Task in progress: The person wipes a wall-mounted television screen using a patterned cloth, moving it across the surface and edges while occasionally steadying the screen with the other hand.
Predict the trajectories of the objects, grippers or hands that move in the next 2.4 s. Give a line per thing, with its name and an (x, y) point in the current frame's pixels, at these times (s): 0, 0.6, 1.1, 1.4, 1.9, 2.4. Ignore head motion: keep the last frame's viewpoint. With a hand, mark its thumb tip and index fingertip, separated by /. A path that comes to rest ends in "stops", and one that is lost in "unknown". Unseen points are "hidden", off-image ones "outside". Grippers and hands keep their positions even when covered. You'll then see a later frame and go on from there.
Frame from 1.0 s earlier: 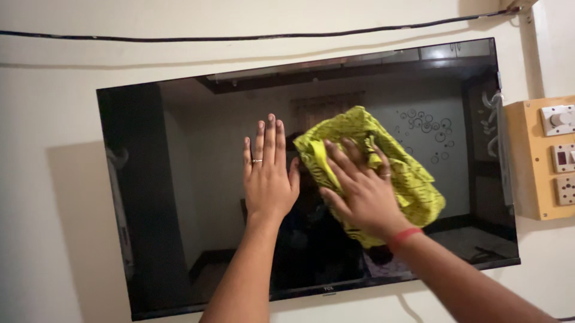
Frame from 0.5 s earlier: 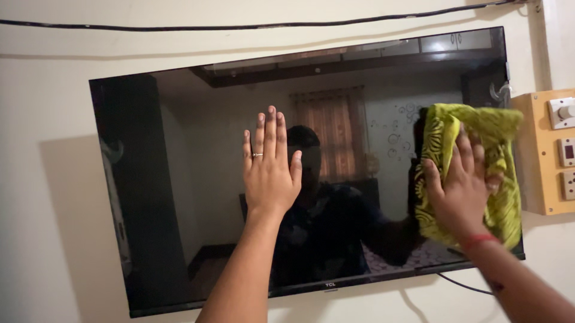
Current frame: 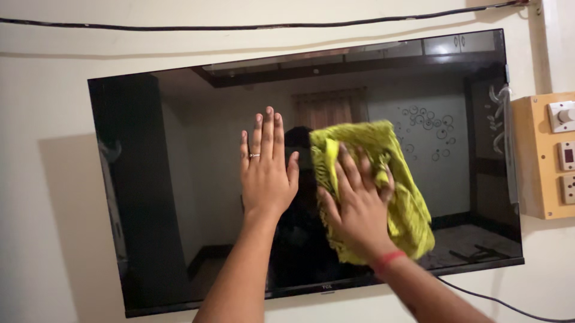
yellow-green patterned cloth: (370, 191) (463, 108) (417, 194) (373, 131) (478, 80) (329, 75)
right hand: (324, 190)/(342, 154) (422, 97)/(446, 68) (371, 183)/(394, 149) (327, 131)/(335, 93) (442, 62)/(463, 35) (273, 76)/(286, 40)

